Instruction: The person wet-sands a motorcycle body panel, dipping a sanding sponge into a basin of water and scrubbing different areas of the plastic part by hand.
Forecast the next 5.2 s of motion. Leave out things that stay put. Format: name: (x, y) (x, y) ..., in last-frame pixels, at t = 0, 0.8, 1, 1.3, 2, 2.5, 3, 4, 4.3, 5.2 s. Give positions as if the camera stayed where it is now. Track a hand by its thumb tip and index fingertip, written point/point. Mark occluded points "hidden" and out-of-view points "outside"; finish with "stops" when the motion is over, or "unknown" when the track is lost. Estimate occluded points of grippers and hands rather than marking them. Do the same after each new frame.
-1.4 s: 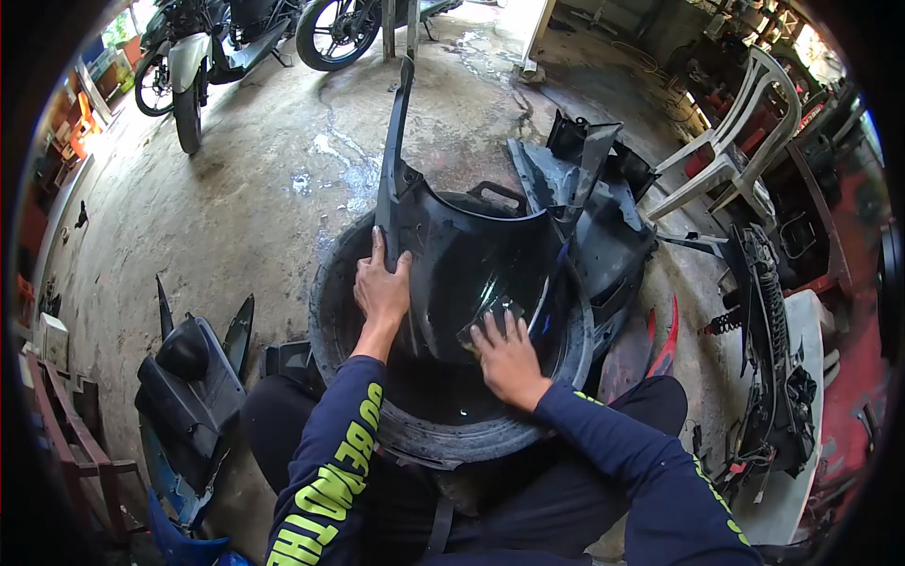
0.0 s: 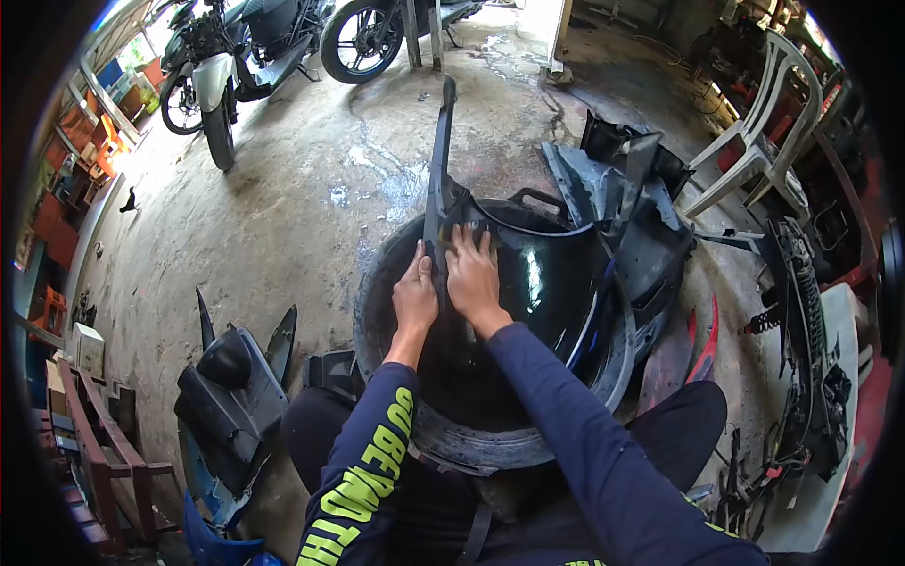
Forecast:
black motorcycle body panel: (520, 280) (490, 265) (484, 241) (486, 222) (483, 236) (496, 245) (507, 276) (519, 291) (516, 285) (530, 264)
sanding sponge: (471, 235) (527, 360) (524, 392) (531, 346) (540, 222) (536, 241) (517, 221) (489, 254) (523, 229) (494, 252)
left hand: (426, 253)/(420, 240) (390, 246)/(404, 280) (417, 246)/(402, 277) (442, 259)/(410, 266) (443, 262)/(410, 265) (476, 277)/(454, 288) (511, 306)/(493, 321) (517, 315)/(501, 338) (516, 316)/(503, 345) (518, 311)/(491, 329)
right hand: (449, 270)/(455, 241) (524, 371)/(529, 371) (529, 395)/(537, 396) (536, 386)/(539, 379) (512, 242)/(511, 220) (515, 267)/(514, 231) (496, 242)/(490, 221) (499, 253)/(495, 240) (509, 246)/(507, 231) (495, 259)/(493, 244)

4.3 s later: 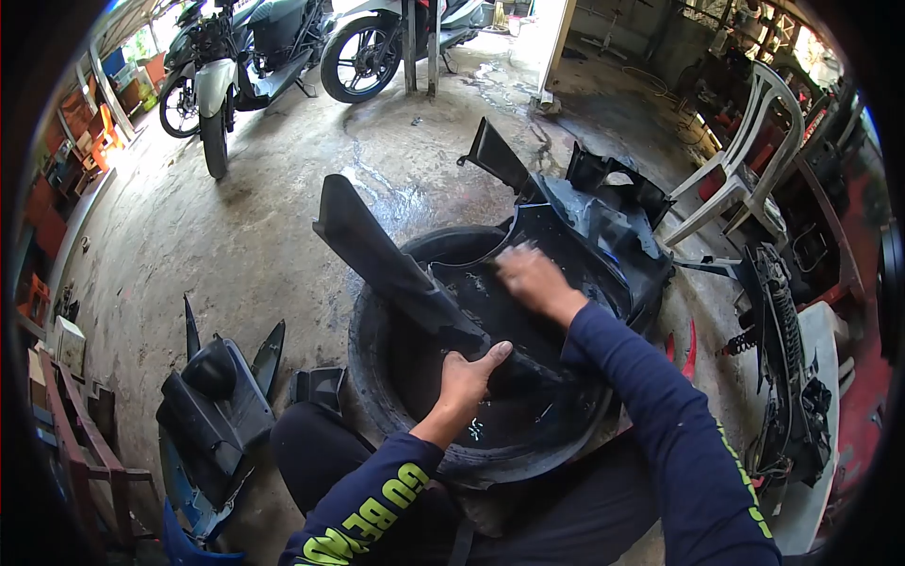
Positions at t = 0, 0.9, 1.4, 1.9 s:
black motorcycle body panel: (506, 308) (518, 289) (528, 281) (521, 286)
sanding sponge: (512, 256) (484, 277) (489, 277) (448, 266)
left hand: (506, 336)/(492, 364) (507, 332)/(479, 350) (507, 326)/(485, 353) (510, 332)/(486, 358)
right hand: (498, 272)/(496, 258) (485, 283)/(483, 269) (490, 282)/(491, 272) (454, 272)/(460, 275)

